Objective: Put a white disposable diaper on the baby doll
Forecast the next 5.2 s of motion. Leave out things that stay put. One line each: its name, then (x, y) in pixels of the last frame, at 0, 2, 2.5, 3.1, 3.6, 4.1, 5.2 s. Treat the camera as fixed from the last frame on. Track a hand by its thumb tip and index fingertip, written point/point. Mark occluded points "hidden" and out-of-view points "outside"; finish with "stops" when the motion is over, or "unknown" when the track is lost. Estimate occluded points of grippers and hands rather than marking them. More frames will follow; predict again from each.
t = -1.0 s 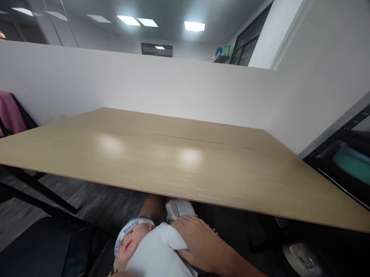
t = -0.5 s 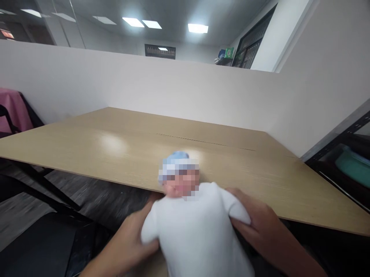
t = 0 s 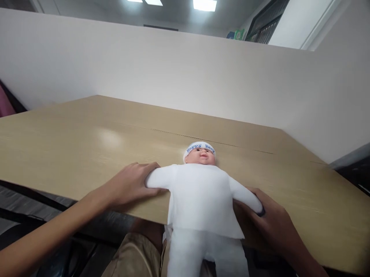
baby doll in white outfit: (203, 212) (197, 140) (197, 140) (197, 140) (197, 140) (197, 140) (196, 122)
white disposable diaper: outside outside outside hidden hidden (204, 276) (185, 171)

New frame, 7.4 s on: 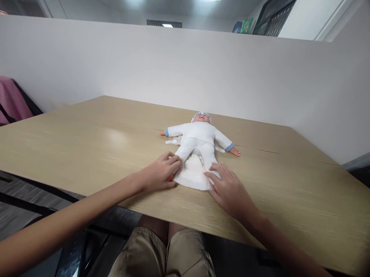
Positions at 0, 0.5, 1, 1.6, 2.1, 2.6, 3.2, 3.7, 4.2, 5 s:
white disposable diaper: (194, 171) (200, 145) (198, 149) (197, 154) (198, 154) (198, 152) (193, 151) (194, 150) (195, 151) (198, 152)
left hand: (178, 182)/(180, 173) (191, 127)/(190, 130) (192, 131)/(188, 136) (217, 144)/(213, 142) (215, 151)/(213, 141) (211, 149)/(214, 134) (174, 147)/(169, 147) (190, 131)/(181, 140) (190, 133)/(186, 137) (194, 166)/(185, 164)
right hand: (209, 183)/(204, 176) (214, 134)/(215, 139) (212, 136)/(209, 139) (221, 156)/(226, 158) (224, 144)/(229, 154) (211, 148)/(209, 142) (189, 138)/(189, 138) (185, 139)/(186, 134) (192, 134)/(189, 130) (201, 167)/(204, 170)

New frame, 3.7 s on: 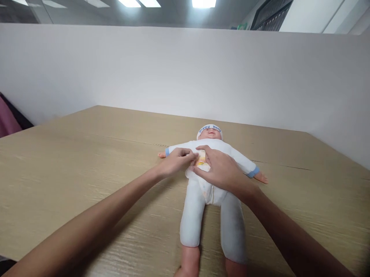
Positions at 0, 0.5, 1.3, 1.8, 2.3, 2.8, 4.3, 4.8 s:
baby doll in white outfit: (210, 165) (210, 165) (210, 165) (210, 165) (210, 165) (210, 165) (210, 164) outside
white disposable diaper: (208, 178) (209, 178) (213, 181) (213, 179) (213, 180) (213, 182) (209, 176) outside
left hand: (201, 152)/(190, 164) (201, 154)/(195, 157) (212, 204)/(197, 201) (208, 199)/(206, 197) (205, 195)/(194, 187) (212, 195)/(206, 192) (187, 154)/(182, 149) outside
right hand: (195, 163)/(196, 155) (204, 155)/(199, 149) (220, 204)/(225, 209) (217, 206)/(218, 204) (224, 198)/(232, 191) (222, 197)/(223, 200) (232, 158)/(232, 155) (297, 267)/(268, 232)

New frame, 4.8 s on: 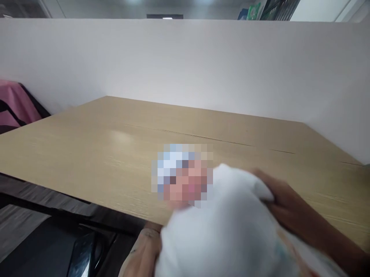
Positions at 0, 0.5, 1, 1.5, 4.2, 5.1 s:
baby doll in white outfit: (228, 235) outside outside outside outside outside
white disposable diaper: (301, 258) outside outside outside (194, 273) (194, 273)
right hand: (247, 196)/(234, 180) outside/(197, 275) outside outside unknown

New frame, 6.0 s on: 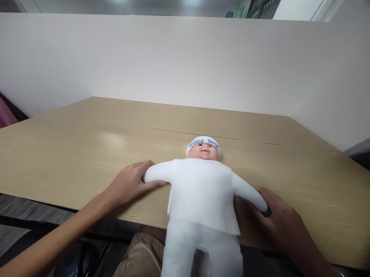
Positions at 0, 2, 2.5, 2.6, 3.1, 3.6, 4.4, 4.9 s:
baby doll in white outfit: (202, 212) (201, 145) (201, 145) (201, 145) (201, 145) (201, 145) (199, 140) (196, 123)
white disposable diaper: hidden outside outside outside (190, 267) (185, 243) (189, 220) hidden
left hand: (164, 180)/(154, 174) (211, 268)/(196, 269) unknown
right hand: (246, 198)/(246, 194) (206, 264)/(197, 250) unknown

